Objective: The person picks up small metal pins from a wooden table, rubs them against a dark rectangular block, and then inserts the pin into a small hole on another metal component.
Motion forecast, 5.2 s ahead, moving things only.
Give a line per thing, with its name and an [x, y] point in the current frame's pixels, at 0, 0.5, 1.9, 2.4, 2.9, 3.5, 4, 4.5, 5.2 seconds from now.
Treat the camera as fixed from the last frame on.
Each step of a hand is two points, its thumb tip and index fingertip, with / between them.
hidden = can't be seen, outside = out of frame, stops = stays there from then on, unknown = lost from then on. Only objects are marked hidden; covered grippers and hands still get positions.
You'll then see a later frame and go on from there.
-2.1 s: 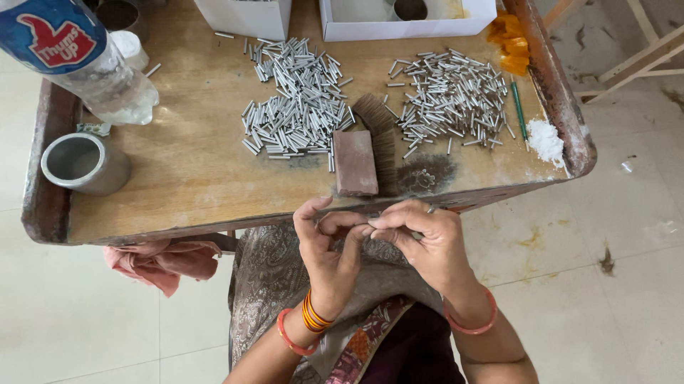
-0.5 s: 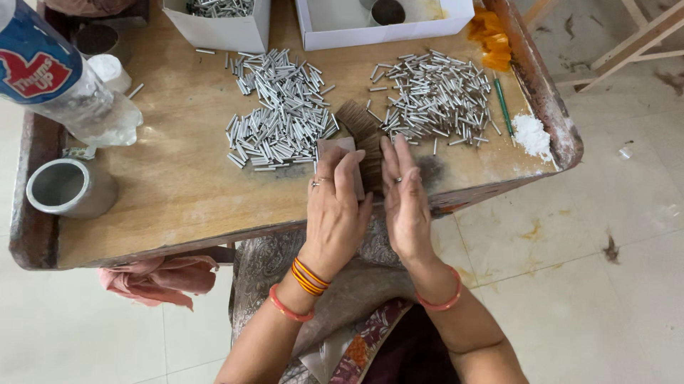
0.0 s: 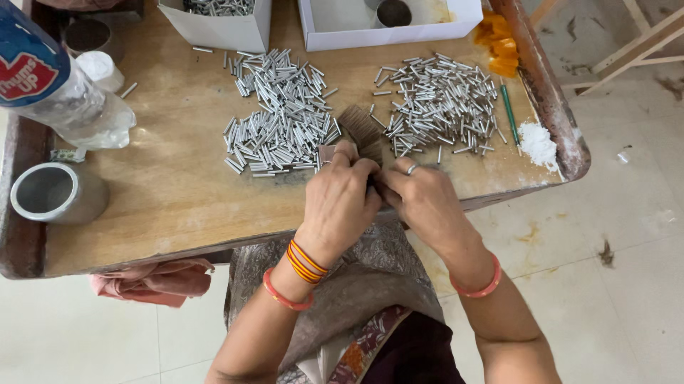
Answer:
small silver metal tube: hidden hidden hidden hidden [379, 243] [373, 247] [363, 250] [363, 254] hidden
left hand: [372, 189]/[374, 172] [375, 188]/[372, 181] [368, 251]/[362, 221] [311, 171]/[306, 170] [371, 247]/[354, 219] [358, 244]/[325, 231] [357, 251]/[315, 230] [355, 255]/[315, 231] [370, 224]/[340, 193]
right hand: [386, 185]/[381, 173] [391, 189]/[393, 182] [383, 259]/[383, 253] [410, 193]/[410, 191] [395, 240]/[393, 235] [384, 247]/[385, 237] [373, 255]/[372, 246] [373, 258]/[372, 249] [404, 194]/[410, 178]

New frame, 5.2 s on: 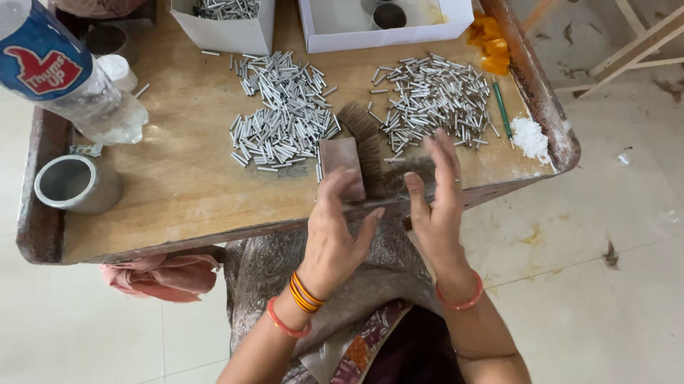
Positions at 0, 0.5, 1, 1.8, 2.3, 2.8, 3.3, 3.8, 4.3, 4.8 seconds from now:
left hand: [369, 206]/[340, 174] [358, 193]/[364, 171] [378, 182]/[374, 172] [367, 222]/[345, 198] [385, 232]/[362, 195] [359, 228]/[350, 211] [312, 167]/[306, 167] [373, 234]/[353, 203] [368, 231]/[335, 212] [359, 233]/[321, 212]
right hand: [403, 178]/[409, 161] [392, 186]/[394, 172] [385, 188]/[386, 174] [404, 201]/[409, 189] [389, 238]/[392, 235] [388, 221]/[388, 221] [409, 182]/[411, 179] [397, 225]/[395, 221] [393, 226]/[399, 219] [375, 242]/[373, 223]

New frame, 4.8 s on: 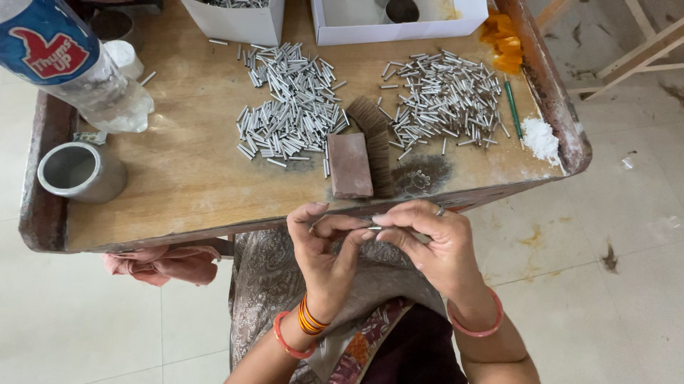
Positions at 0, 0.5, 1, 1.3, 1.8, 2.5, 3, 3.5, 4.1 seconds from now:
left hand: [364, 230]/[326, 208] [360, 235]/[324, 213] [353, 230]/[323, 204] [359, 227]/[334, 205] [379, 203]/[379, 153] [387, 184]/[387, 160] [386, 186]/[383, 175] [382, 204]/[372, 169] [388, 226]/[366, 193]
right hand: [380, 239]/[379, 221] [382, 237]/[378, 231] [366, 253]/[382, 211] [377, 229]/[378, 219] [404, 205]/[407, 163] [398, 183]/[394, 170] [394, 188]/[397, 177] [410, 211]/[415, 190] [395, 232]/[399, 228]

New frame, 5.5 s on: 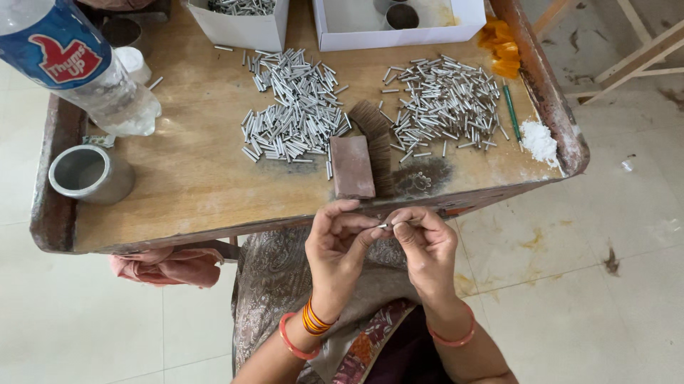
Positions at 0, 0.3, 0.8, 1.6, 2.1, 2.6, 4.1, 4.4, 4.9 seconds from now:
left hand: [376, 231]/[360, 205] [380, 231]/[345, 202] [364, 224]/[332, 212] [367, 238]/[331, 215] [367, 238]/[334, 221] [361, 227]/[335, 209] [386, 190]/[387, 172] [389, 190]/[386, 179] [386, 209]/[379, 173]
right hand: [398, 225]/[396, 222] [395, 226]/[395, 222] [382, 241]/[384, 205] [383, 246]/[385, 234] [379, 246]/[378, 237] [370, 245]/[374, 218] [396, 192]/[395, 177] [396, 189]/[401, 180] [417, 205]/[417, 181]

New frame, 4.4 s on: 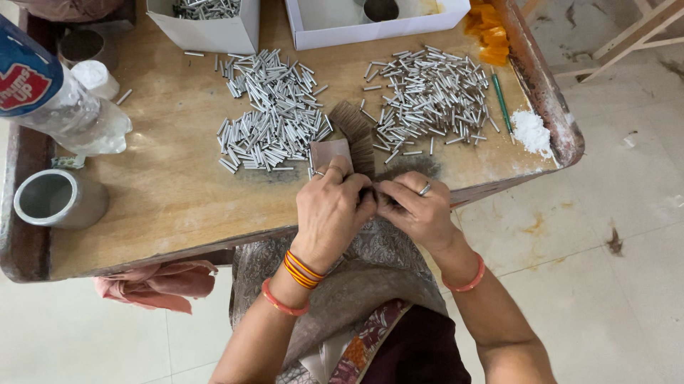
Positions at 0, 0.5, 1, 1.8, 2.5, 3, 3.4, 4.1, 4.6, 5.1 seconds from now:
small silver metal tube: [282, 169] [282, 169] [282, 169] [290, 171] [376, 237] [374, 239] [361, 236] [358, 235] [369, 240] [359, 237]
left hand: [370, 196]/[367, 186] [368, 218]/[358, 182] [381, 240]/[356, 198] [287, 173]/[284, 162] [366, 243]/[338, 219] [361, 241]/[328, 234] [351, 242]/[315, 231] [353, 244]/[361, 231] [362, 250]/[375, 244] [363, 238]/[364, 247]
right hand: [378, 195]/[383, 186] [401, 210]/[401, 184] [386, 244]/[391, 240] [409, 182]/[408, 181] [387, 237]/[386, 234] [385, 236]/[389, 228] [369, 248]/[364, 239] [385, 241]/[383, 206] [380, 240]/[379, 236] [379, 237]/[380, 238]

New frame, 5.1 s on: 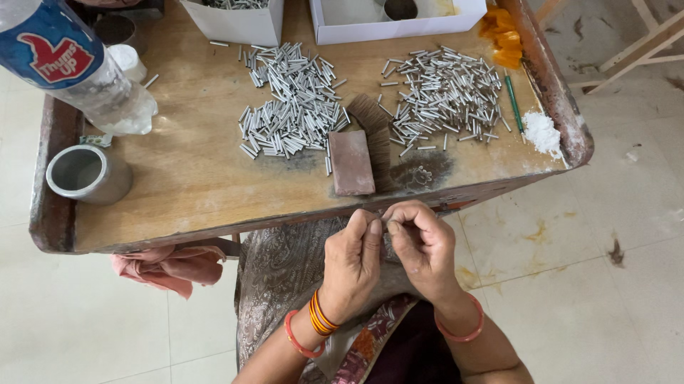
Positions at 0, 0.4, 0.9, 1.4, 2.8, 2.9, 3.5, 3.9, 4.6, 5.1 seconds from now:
small silver metal tube: [372, 225] [364, 222] [355, 219] [373, 230] [373, 236] [417, 194] hidden hidden hidden hidden
left hand: [377, 222]/[377, 232] [374, 223]/[374, 233] [348, 226]/[349, 217] [368, 232]/[353, 216] [364, 234]/[343, 221] [351, 234]/[330, 221] [383, 195]/[379, 152] [388, 183]/[366, 141] [386, 189]/[386, 159] [389, 181]/[386, 170]
right hand: [391, 224]/[393, 225] [388, 225]/[390, 223] [390, 191]/[397, 190] [380, 232]/[379, 224] [382, 236]/[380, 223] [400, 211]/[395, 199] [393, 180]/[400, 154] [440, 164]/[430, 130] [397, 184]/[394, 169] [392, 183]/[396, 171]

